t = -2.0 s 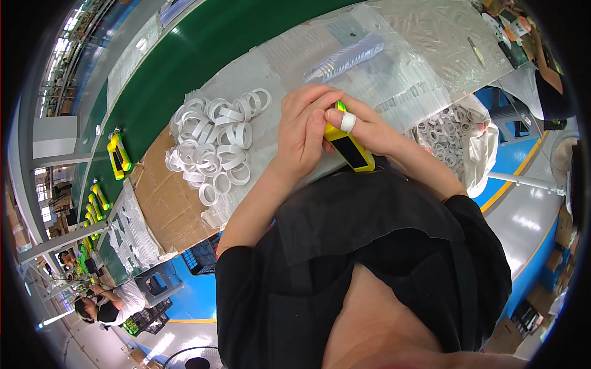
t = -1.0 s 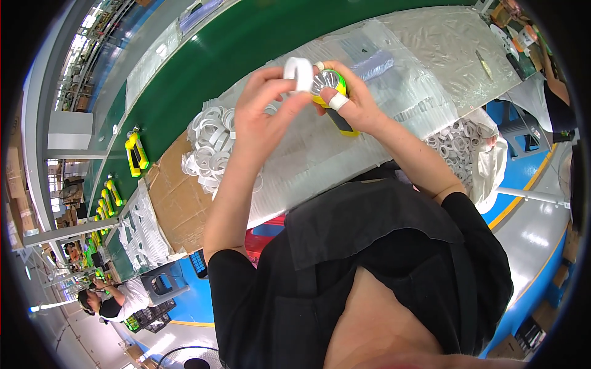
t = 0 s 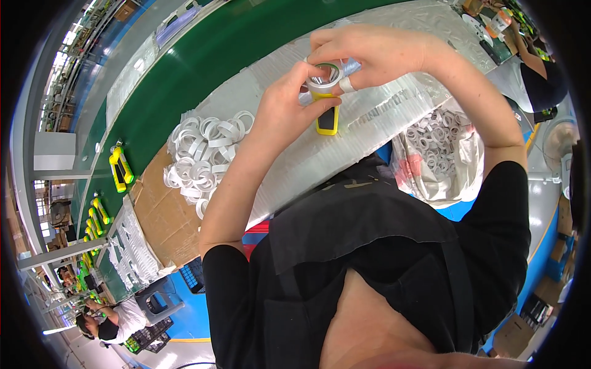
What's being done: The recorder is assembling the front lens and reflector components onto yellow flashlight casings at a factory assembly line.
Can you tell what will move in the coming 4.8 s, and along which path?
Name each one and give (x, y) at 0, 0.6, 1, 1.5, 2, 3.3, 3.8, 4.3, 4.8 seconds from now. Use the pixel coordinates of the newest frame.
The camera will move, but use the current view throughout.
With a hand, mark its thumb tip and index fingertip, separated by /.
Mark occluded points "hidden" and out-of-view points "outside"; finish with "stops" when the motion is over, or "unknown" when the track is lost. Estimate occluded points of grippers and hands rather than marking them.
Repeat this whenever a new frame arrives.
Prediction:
yellow and green flashlight: (326, 106) (331, 109) (333, 111) (333, 111) (334, 113) (237, 79) (260, 42) outside outside
yellow and green flashlight: (125, 165) (125, 165) (125, 165) (125, 165) (125, 165) (125, 165) (125, 165) (135, 126) (299, 95)
white plastic ring: (323, 77) (330, 77) (333, 77) (329, 77) (332, 74) (197, 81) (232, 42) (294, 5) (298, 4)
left hand: (337, 100)/(324, 75) (340, 101)/(331, 76) (343, 100)/(333, 76) (342, 96)/(329, 74) (342, 95)/(330, 72) (180, 71)/(198, 57) (178, 83)/(167, 73) (147, 133)/(131, 131) (277, 105)/(256, 70)
right hand: (346, 83)/(327, 65) (350, 85)/(332, 66) (352, 85)/(345, 68) (328, 84)/(340, 49) (337, 77)/(351, 55) (235, 91)/(236, 84) (257, 47)/(241, 34) (307, 3)/outside (302, 71)/(291, 68)

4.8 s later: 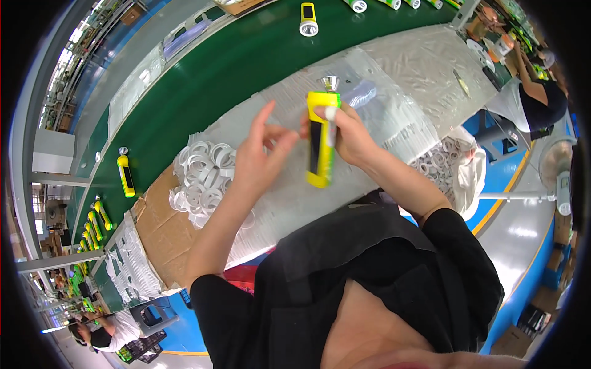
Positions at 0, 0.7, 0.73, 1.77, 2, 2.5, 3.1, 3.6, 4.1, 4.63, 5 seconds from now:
yellow and green flashlight: (321, 138) (344, 208) (345, 208) (360, 196) (354, 200) (348, 201) (339, 194) (332, 154) (333, 155) (340, 156) (347, 158)
white plastic ring: (257, 151) (257, 151) (257, 151) (257, 151) (257, 151) (257, 151) (257, 151) (255, 147) (313, 128) (333, 126) (349, 130)
left hand: (292, 140)/(272, 102) (315, 178)/(332, 161) (319, 179)/(337, 161) (333, 169)/(339, 144) (327, 173)/(337, 153) (315, 179)/(328, 153) (310, 171)/(322, 150) (259, 155)/(257, 132) (317, 144)/(309, 129) (334, 153)/(328, 125) (357, 147)/(347, 125)
right hand: (320, 108)/(307, 102) (312, 183)/(302, 171) (315, 180)/(304, 169) (339, 165)/(325, 155) (331, 170)/(316, 161) (329, 180)/(312, 172) (317, 169)/(304, 164) (318, 134)/(307, 118) (315, 136)/(304, 117) (340, 135)/(329, 102) (361, 135)/(351, 117)

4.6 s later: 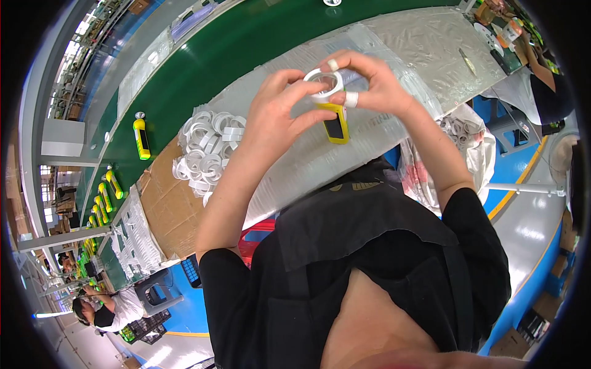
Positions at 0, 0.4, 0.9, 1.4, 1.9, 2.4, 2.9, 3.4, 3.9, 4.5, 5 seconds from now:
yellow and green flashlight: (333, 115) (341, 118) (344, 121) (344, 124) (337, 119) (338, 205) (304, 4) (338, 0) stops
yellow and green flashlight: (141, 138) (141, 138) (141, 138) (141, 138) (141, 138) (141, 138) (151, 127) (220, 64) (342, 146) (334, 149) (355, 141)
white plastic ring: (323, 83) (340, 87) (346, 81) (346, 88) (333, 79) (337, 209) (312, 13) (334, 2) (334, 2) hidden hidden
left hand: (327, 113)/(321, 85) (351, 108)/(340, 85) (357, 101)/(344, 80) (359, 104)/(346, 83) (346, 98)/(331, 77) (351, 223)/(331, 209) (158, 122)/(138, 121) (219, 71)/(209, 57) (311, 74)/(319, 69) (314, 111)/(320, 91) (320, 100)/(307, 79)
right hand: (334, 97)/(323, 64) (356, 96)/(345, 79) (343, 86)/(362, 64) (342, 94)/(350, 65) (333, 87)/(335, 46) (322, 159)/(306, 143) (318, 1)/outside (270, 43)/(266, 44) (333, 141)/(311, 126) (319, 117)/(309, 108) (347, 106)/(332, 101)

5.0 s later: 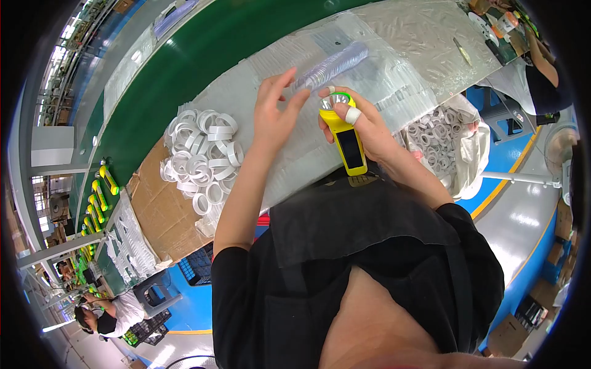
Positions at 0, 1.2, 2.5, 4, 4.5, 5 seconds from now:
yellow and green flashlight: (346, 138) (297, 103) (311, 110) (315, 126) (199, 84) outside
white plastic ring: hidden (227, 126) (295, 83) (332, 75) (267, 28) hidden
left hand: (307, 94)/(294, 71) (231, 133)/(225, 121) (305, 109)/(297, 81) (340, 103)/(329, 58) (261, 82)/(251, 61) (130, 170)/(122, 166)
right hand: (336, 100)/(320, 95) (290, 81)/(283, 67) (309, 90)/(293, 51) (337, 84)/(331, 55) (255, 23)/(249, 23) outside

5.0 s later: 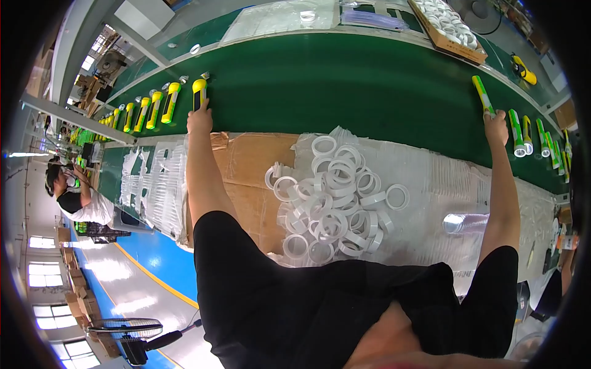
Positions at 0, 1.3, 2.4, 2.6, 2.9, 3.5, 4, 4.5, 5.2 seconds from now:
yellow and green flashlight: (199, 97) (434, 306) (433, 284) (428, 284) (420, 273) (430, 227) (425, 225) (430, 222) (425, 220)
white plastic ring: (397, 196) (397, 196) (397, 196) (397, 196) (397, 196) (428, 208) (452, 218) (465, 223) (462, 218)
left hand: (212, 109)/(207, 96) (450, 275)/(453, 274) (452, 273)/(467, 258) (450, 279)/(464, 266) (449, 266)/(460, 258) (416, 194)/(424, 170) (454, 258)/(464, 242) (463, 273)/(476, 254) (467, 266)/(477, 250)
right hand: (486, 108)/(496, 110) (435, 284)/(430, 257) (458, 274)/(451, 257) (452, 275)/(444, 260) (452, 264)/(440, 250) (457, 247)/(459, 223) (467, 246)/(463, 221) (480, 259)/(495, 239) (470, 266)/(488, 249)

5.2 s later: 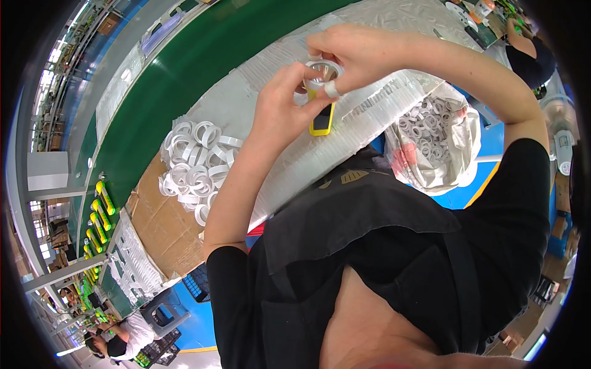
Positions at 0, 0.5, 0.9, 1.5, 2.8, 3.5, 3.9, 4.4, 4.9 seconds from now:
yellow and green flashlight: (322, 111) (323, 107) (321, 107) (328, 112) outside outside hidden hidden hidden
yellow and green flashlight: (105, 197) (105, 197) (105, 197) (105, 197) (121, 103) (331, 152) (338, 150) (348, 131) (335, 142)
white plastic ring: (322, 76) (323, 72) (318, 69) (313, 86) (296, 2) (296, 2) hidden hidden hidden
left hand: (332, 96)/(317, 76) (336, 91)/(318, 74) (330, 90)/(316, 73) (320, 99)/(299, 83) (154, 124)/(152, 116) (281, 72)/(313, 72) (308, 126)/(319, 108) (301, 97)/(282, 75) (301, 121)/(308, 97)
right hand: (332, 92)/(327, 63) (325, 91)/(316, 57) (330, 83)/(327, 52) (302, 145)/(298, 122) (234, 62)/(226, 56) (315, 149)/(292, 137) (301, 127)/(289, 120) (331, 97)/(316, 94) (307, 116)/(295, 114)

